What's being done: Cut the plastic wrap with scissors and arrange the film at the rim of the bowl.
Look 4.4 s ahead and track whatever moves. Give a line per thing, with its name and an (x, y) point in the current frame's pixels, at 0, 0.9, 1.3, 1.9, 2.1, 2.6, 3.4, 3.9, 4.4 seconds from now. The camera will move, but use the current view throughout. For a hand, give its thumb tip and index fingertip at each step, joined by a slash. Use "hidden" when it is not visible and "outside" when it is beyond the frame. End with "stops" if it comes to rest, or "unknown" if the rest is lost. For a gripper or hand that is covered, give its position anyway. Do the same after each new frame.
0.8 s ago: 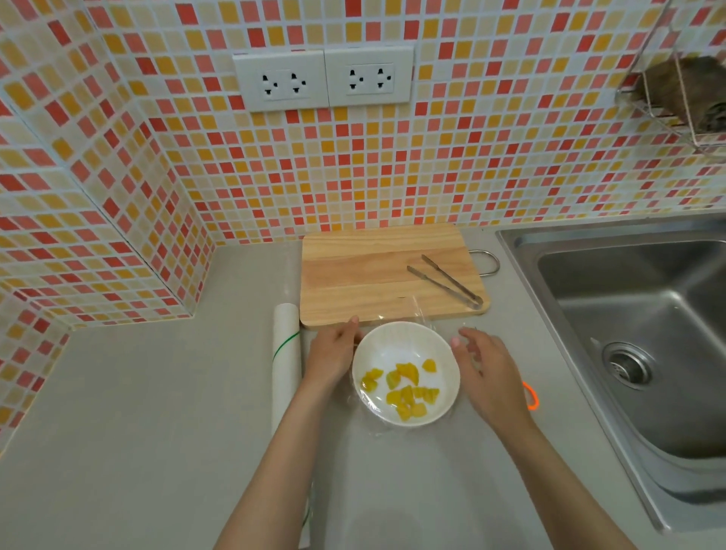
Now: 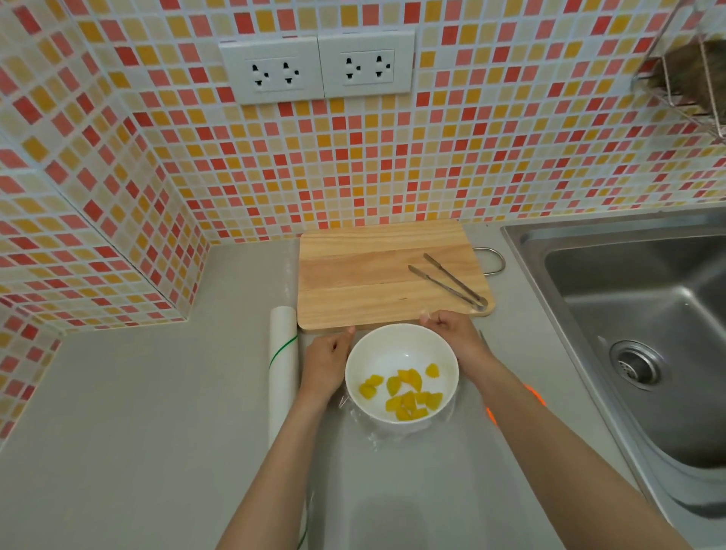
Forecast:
white bowl of yellow fruit pieces: (402, 374) (411, 412) (409, 416) (407, 399) (407, 401) (397, 390) (402, 394) (396, 382) (394, 380)
clear plastic wrap sheet: (402, 380) (411, 409) (409, 414) (407, 398) (407, 400) (397, 388) (402, 393) (396, 380) (394, 379)
left hand: (353, 328)/(337, 358) (368, 342)/(359, 328) (362, 390)/(364, 360) (326, 358)/(330, 336) (347, 378)/(340, 351) (337, 379)/(345, 358) (343, 353)/(368, 339) (337, 362)/(353, 338) (337, 363)/(352, 346)
right hand: (420, 317)/(423, 333) (421, 342)/(416, 332) (459, 361)/(425, 348) (481, 337)/(438, 328) (447, 320)/(403, 329) (495, 340)/(472, 322) (468, 373)/(450, 346) (457, 349)/(413, 342) (447, 343)/(410, 344)

